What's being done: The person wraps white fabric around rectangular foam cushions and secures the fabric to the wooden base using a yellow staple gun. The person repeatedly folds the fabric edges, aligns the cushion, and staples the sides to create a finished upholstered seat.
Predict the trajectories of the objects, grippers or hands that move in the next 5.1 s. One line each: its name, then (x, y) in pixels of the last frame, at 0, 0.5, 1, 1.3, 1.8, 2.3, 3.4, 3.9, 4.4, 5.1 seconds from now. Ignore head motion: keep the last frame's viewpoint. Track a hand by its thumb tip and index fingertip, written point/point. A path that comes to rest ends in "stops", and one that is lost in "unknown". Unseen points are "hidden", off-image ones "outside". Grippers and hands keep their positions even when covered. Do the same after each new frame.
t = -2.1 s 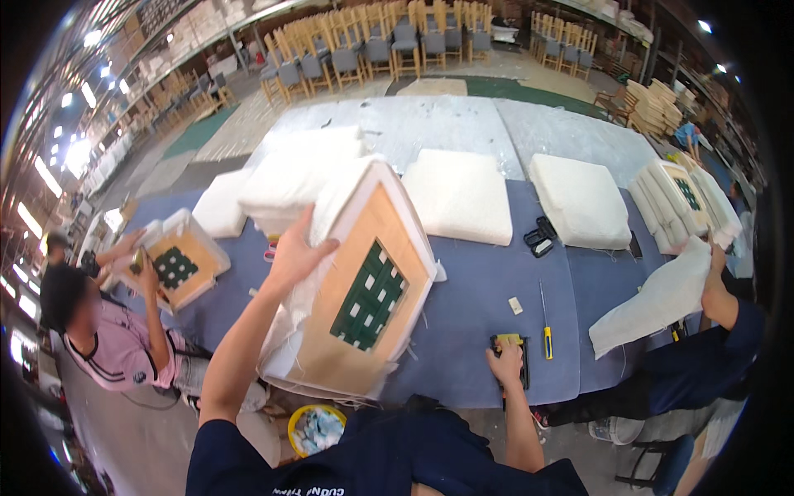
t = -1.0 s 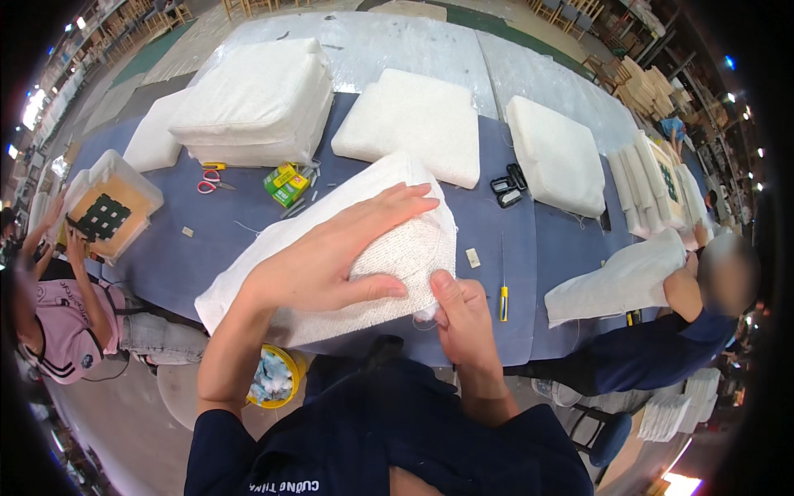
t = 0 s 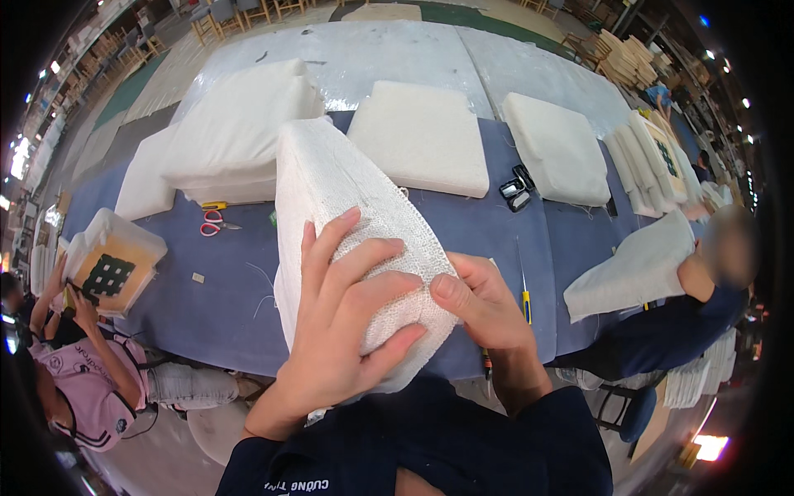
white fabric-covered seat cushion with wooden base: (357, 248) (330, 292) (312, 366) (308, 376) (294, 371) (264, 353) (259, 304) (294, 303) (272, 328) (264, 349)
yellow and black staple gun: (486, 362) (486, 362) (486, 362) (486, 362) (486, 362) (486, 362) (461, 294) (333, 403) (451, 315) (498, 320)
left hand: (414, 328)/(415, 277) (354, 345)/(356, 317) (330, 394)/(256, 362) (328, 404)/(264, 395) (315, 396)/(299, 404) (273, 396)/(261, 356) (225, 273)/(224, 233) (234, 304)/(254, 254) (191, 423)/(146, 370) (255, 430)/(181, 404)
right hand: (444, 275)/(399, 266) (421, 308)/(371, 287) (373, 415)/(344, 391) (369, 420)/(344, 404) (331, 410)/(324, 414) (287, 398)/(284, 399) (447, 308)/(452, 285) (302, 373)/(297, 335) (446, 326)/(455, 301) (359, 334)/(341, 271)

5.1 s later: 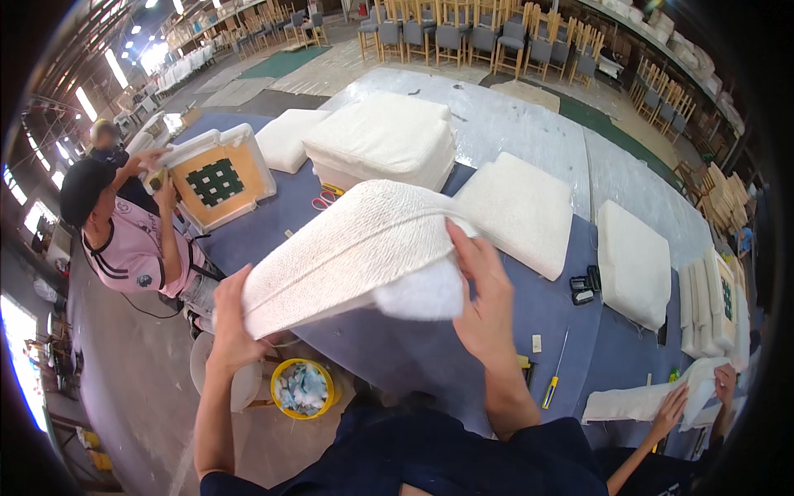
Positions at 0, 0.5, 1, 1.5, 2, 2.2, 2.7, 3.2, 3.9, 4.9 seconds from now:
white fabric-covered seat cushion with wooden base: (360, 258) (386, 261) (401, 245) (437, 224) (489, 280) (524, 284) (547, 289) (553, 282) (509, 254) (447, 191)
left hand: (287, 335)/(253, 268) (399, 284)/(347, 214) (422, 268)/(409, 187) (439, 237)/(459, 183) (495, 322)/(533, 278) (507, 335)/(546, 277) (542, 308)/(559, 294) (545, 297)/(558, 287) (493, 297)/(508, 222) (430, 192)/(439, 165)
right hand: (438, 272)/(445, 228) (407, 286)/(403, 271) (445, 251)/(428, 229) (482, 243)/(475, 234) (526, 323)/(509, 305) (559, 327)/(541, 302) (576, 317)/(555, 294) (573, 316)/(554, 292) (530, 290)/(505, 265) (432, 233)/(426, 232)

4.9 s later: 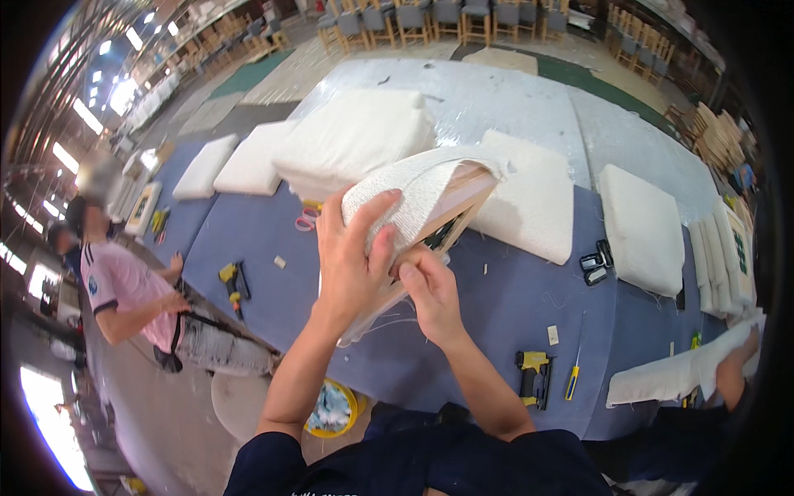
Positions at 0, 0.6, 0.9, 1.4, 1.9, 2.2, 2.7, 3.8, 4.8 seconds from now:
white fabric-covered seat cushion with wooden base: (409, 223) (400, 203) (440, 196) (429, 211) (456, 224) (446, 228) (439, 249) (410, 338) (406, 366)
yellow and black staple gun: (533, 377) (522, 367) (536, 335) (513, 206) (500, 203) (484, 207) (501, 336) (542, 396) (542, 396)
left hand: (388, 231)/(391, 198) (372, 75)/(375, 68) (423, 68)/(423, 59) (437, 133)/(445, 95) (442, 163)/(469, 123) (421, 167)/(452, 128) (332, 199)/(330, 168) (301, 372)/(307, 350) (404, 442)/(435, 435)
right hand: (401, 275)/(395, 272) (508, 371)/(528, 360) (519, 346)/(529, 339) (470, 213)/(473, 213) (454, 212)/(463, 200) (436, 219)/(448, 203) (477, 337)/(494, 318) (443, 417)/(429, 408) (441, 440)/(428, 432)

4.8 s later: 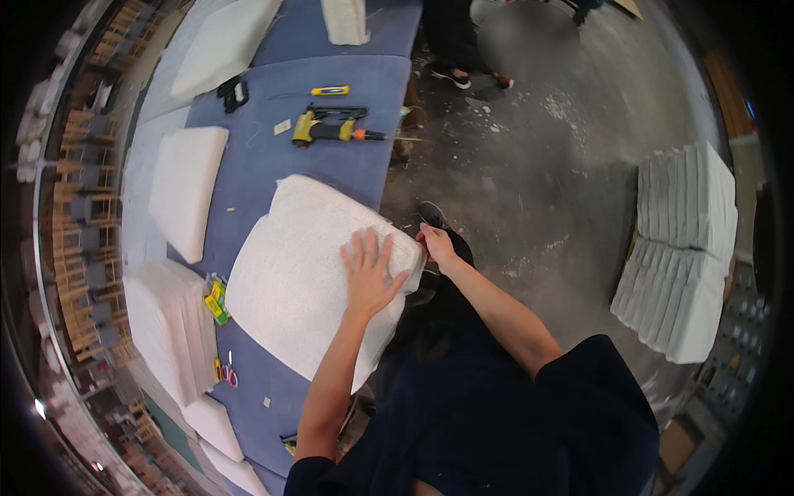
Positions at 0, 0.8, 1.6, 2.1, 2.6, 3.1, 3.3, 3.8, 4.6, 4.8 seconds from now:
white fabric-covered seat cushion with wooden base: (320, 279) (316, 272) (305, 267) (317, 262) (318, 271) (317, 260) (312, 262) (307, 251) (296, 264) (257, 245)
left hand: (400, 273)/(382, 237) (418, 262)/(415, 229) (420, 258)/(416, 245) (313, 347)/(292, 353) (315, 349)/(296, 356) (314, 344)/(295, 350) (310, 337)/(291, 344) (296, 293)/(273, 301) (318, 362)/(317, 363) (308, 345)/(311, 335)
right hand: (419, 224)/(413, 240) (410, 230)/(408, 253) (399, 226)/(380, 234) (398, 223)/(386, 235) (399, 231)/(397, 241) (394, 228)/(396, 240) (419, 181)/(418, 198) (469, 39)/(470, 41) (354, 207)/(359, 195) (239, 224)/(218, 186)

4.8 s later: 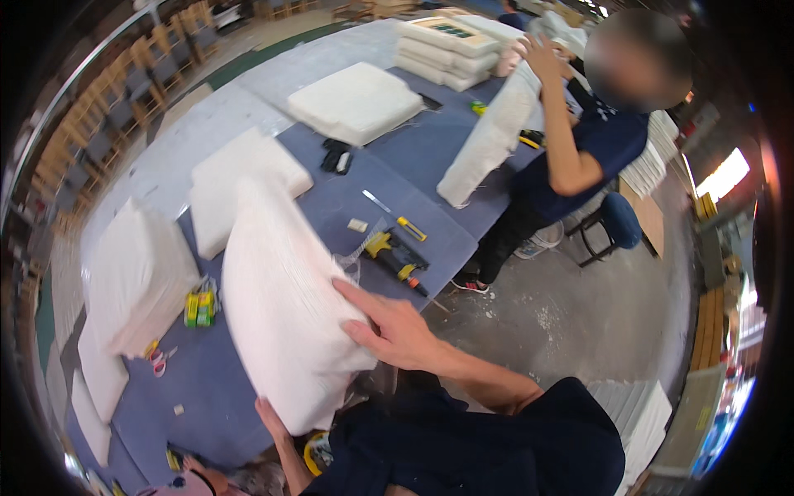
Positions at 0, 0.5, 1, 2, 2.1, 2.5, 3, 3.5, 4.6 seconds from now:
white fabric-covered seat cushion with wooden base: (292, 310) (277, 280) (254, 276) (235, 268) (228, 270) (209, 281) (203, 285) (202, 266) (215, 257)
small flat wooden piece: (357, 224) (357, 224) (357, 224) (357, 224) (357, 224) (357, 224) (357, 224) (357, 224) (197, 203)
left hand: (262, 399)/(265, 391) (274, 289)/(241, 213) (259, 295)/(243, 262) (222, 301)/(214, 279) (214, 300)/(207, 279) (218, 312)/(153, 283) (211, 317)/(145, 274) (202, 286)/(142, 260) (239, 246)/(164, 207)
right hand: (348, 328)/(341, 283) (336, 251)/(324, 219) (318, 239)/(283, 255) (264, 254)/(247, 258) (259, 256)/(241, 257) (229, 297)/(228, 310) (221, 314)/(243, 319) (229, 294)/(235, 295) (214, 209)/(222, 195)

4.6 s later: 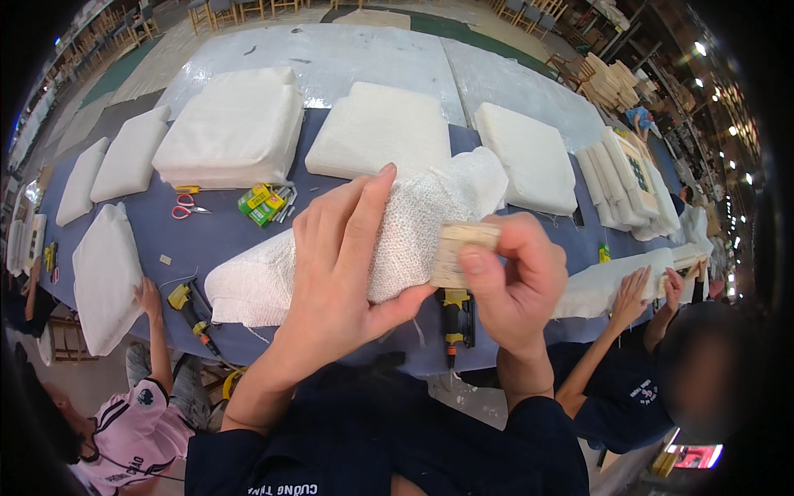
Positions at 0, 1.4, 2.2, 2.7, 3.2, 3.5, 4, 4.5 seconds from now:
white fabric-covered seat cushion with wooden base: (366, 246) (341, 174) (368, 197) (340, 251) (330, 328) (326, 334) (339, 345) (337, 338)
yellow and black staple gun: (455, 317) (457, 310) (422, 273) (444, 305) (462, 331) stops
small flat wooden piece: (462, 253) (447, 265) stops
left hand: (421, 287)/(386, 172) (316, 139)/(332, 103) (321, 190)/(360, 134) (215, 329)/(202, 259) (296, 431)/(295, 409) (299, 442)/(296, 417) (374, 424)/(391, 401) (370, 416)/(393, 400)
right hand: (449, 250)/(470, 246) (443, 309)/(468, 293) (365, 272)/(396, 194) (436, 308)/(449, 291) (415, 325)/(402, 327) (402, 389)/(397, 389) (406, 399)/(390, 400) (396, 374)/(378, 371)

